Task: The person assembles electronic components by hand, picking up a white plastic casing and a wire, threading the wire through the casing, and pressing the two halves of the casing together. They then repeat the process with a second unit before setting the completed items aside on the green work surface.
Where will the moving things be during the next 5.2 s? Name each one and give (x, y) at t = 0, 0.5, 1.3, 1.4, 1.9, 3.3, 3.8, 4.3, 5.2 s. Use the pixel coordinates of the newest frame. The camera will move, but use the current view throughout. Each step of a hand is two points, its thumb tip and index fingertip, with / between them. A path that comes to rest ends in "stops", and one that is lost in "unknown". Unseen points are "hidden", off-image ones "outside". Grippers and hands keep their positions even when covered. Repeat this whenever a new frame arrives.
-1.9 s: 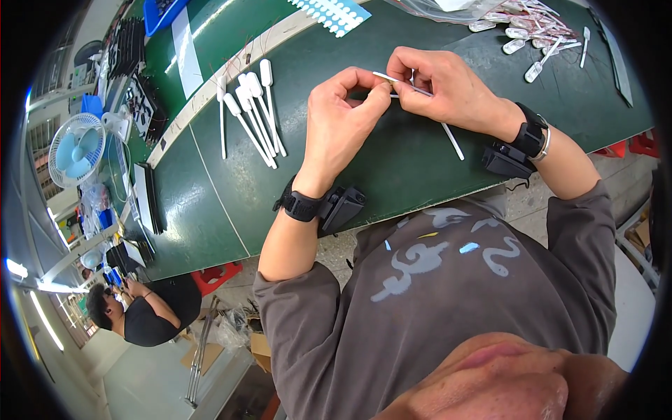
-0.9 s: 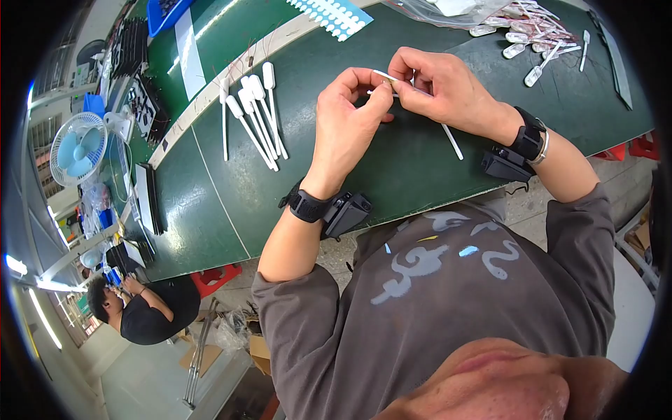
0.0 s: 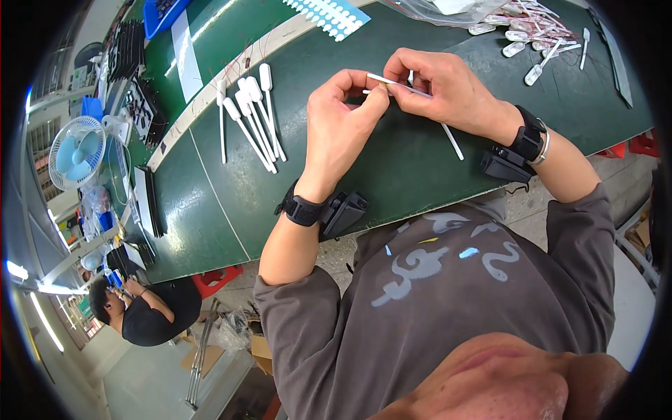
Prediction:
white plastic casing with red wire: (417, 91) (416, 94) (417, 91) (417, 90) (417, 95) (408, 91) (401, 84) (405, 90) (376, 78)
left hand: (382, 89)/(379, 87) (381, 93)/(376, 92) (382, 91)/(377, 87) (379, 91)/(375, 87) (382, 96)/(377, 95) (376, 85)/(379, 85) (362, 76)/(363, 69) (344, 68)/(351, 59) (303, 53)/(311, 43)
right hand: (396, 91)/(398, 82) (398, 93)/(390, 82) (398, 91)/(391, 80) (397, 91)/(391, 80) (401, 93)/(393, 85) (393, 88)/(384, 86) (393, 78)/(383, 81) (390, 71)/(377, 89) (391, 76)/(387, 103)

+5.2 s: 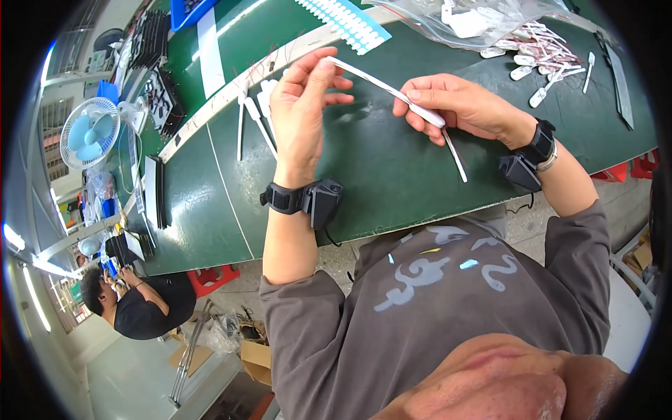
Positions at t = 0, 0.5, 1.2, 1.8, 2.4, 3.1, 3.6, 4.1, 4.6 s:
white plastic casing with red wire: (393, 91) (396, 78) (397, 73) (394, 81) (394, 84) (395, 81) (395, 79) stops
left hand: (328, 61)/(335, 53) (336, 62)/(349, 56) (337, 69)/(341, 55) (333, 76)/(339, 65) (340, 80)/(342, 71) (344, 73)/(344, 69) stops
right hand: (407, 91)/(401, 116) (409, 84)/(400, 95) (412, 79)/(399, 84) (408, 84)/(398, 97) (406, 84)/(396, 100) (411, 90)/(403, 95) (412, 87)/(403, 92) (412, 86)/(404, 87) (413, 79)/(401, 86)

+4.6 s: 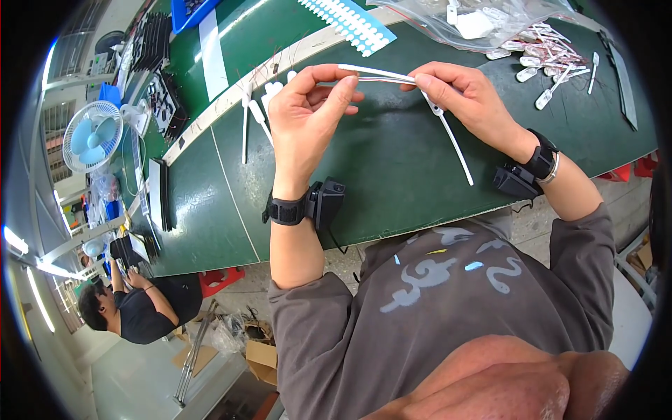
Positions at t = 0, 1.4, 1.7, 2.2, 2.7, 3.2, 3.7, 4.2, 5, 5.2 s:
left hand: (351, 81)/(349, 71) (348, 77)/(352, 72) (350, 77)/(351, 74) (353, 81)/(352, 75) (348, 75)/(351, 65) (349, 78)/(354, 62) (348, 75)/(354, 65) (348, 77)/(351, 73) (398, 93)/(398, 83) (399, 94)/(397, 83)
right hand: (420, 84)/(408, 89) (419, 94)/(411, 92) (419, 91)/(411, 94) (419, 81)/(412, 100) (420, 80)/(413, 96) (421, 79)/(415, 99) (425, 80)/(419, 78) (418, 92)/(412, 88) (417, 99)/(410, 95) (416, 99)/(410, 94)

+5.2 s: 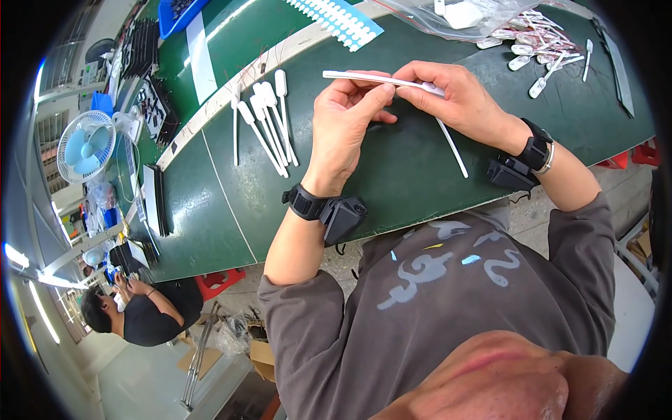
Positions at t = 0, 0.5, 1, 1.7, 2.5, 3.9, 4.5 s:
left hand: (387, 88)/(385, 77) (381, 88)/(387, 81) (346, 77)/(360, 67) (332, 71)/(350, 61) (359, 77)/(367, 67) (377, 85)/(371, 70) (379, 86)/(370, 69)
right hand: (405, 92)/(399, 87) (405, 97)/(395, 88) (409, 84)/(400, 87) (413, 77)/(401, 67) (412, 82)/(401, 67) (410, 90)/(396, 80) (408, 94)/(394, 83)

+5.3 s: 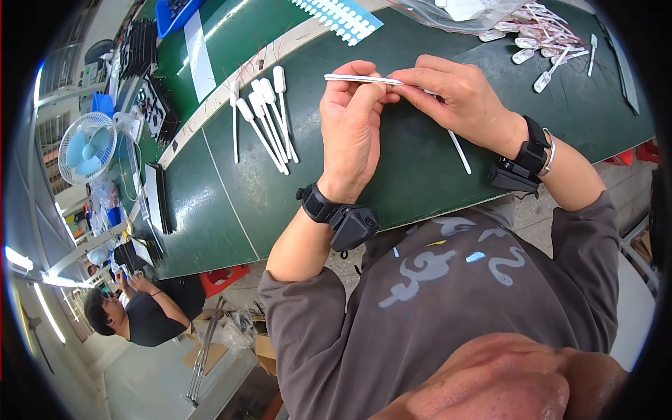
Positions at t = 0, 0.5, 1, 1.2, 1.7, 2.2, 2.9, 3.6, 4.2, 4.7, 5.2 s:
white plastic casing with red wire: (387, 81) (388, 78) (391, 72) (389, 70) (391, 74) (388, 80) (390, 83) (386, 66) (380, 72) (377, 72) (381, 69)
left hand: (379, 82)/(371, 64) (370, 80)/(361, 61) (359, 73)/(340, 48) (352, 69)/(331, 45) (331, 69)/(343, 62) (316, 61)/(332, 66) (317, 60)/(334, 67) (372, 69)/(374, 68) (398, 87)/(396, 81) (398, 85)/(398, 80) (388, 80)/(394, 75)
right hand: (408, 89)/(397, 78) (409, 89)/(397, 78) (410, 83)/(402, 72) (410, 80)/(402, 72) (411, 81)/(400, 77) (406, 65)/(400, 105) (403, 72)/(412, 108) (409, 62)/(410, 94) (406, 72)/(408, 96) (406, 79)/(409, 100) (408, 68)/(410, 95)

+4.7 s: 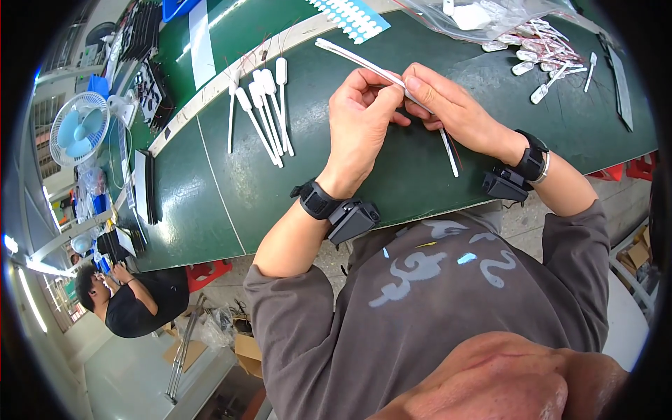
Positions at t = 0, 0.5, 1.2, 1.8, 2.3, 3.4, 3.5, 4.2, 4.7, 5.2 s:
white plastic casing with red wire: (381, 71) (386, 68) (389, 71) (382, 68) (380, 67) (380, 64) (380, 63) (383, 67) (413, 56) (413, 55)
left hand: (401, 86)/(401, 81) (392, 80)/(398, 76) (389, 78)/(398, 70) (387, 77)/(393, 67) (395, 84)/(399, 82) (394, 82)/(402, 76) (394, 81)/(402, 74) (396, 77)/(400, 67) (418, 69)/(418, 77) (417, 71)/(415, 78)
right hand: (410, 80)/(410, 101) (413, 70)/(412, 97) (418, 74)/(416, 97) (416, 70)/(417, 101) (414, 68)/(417, 103) (416, 75)/(415, 104) (414, 76)/(414, 102) (413, 77)/(400, 80) (433, 65)/(419, 70) (433, 60)/(423, 69)

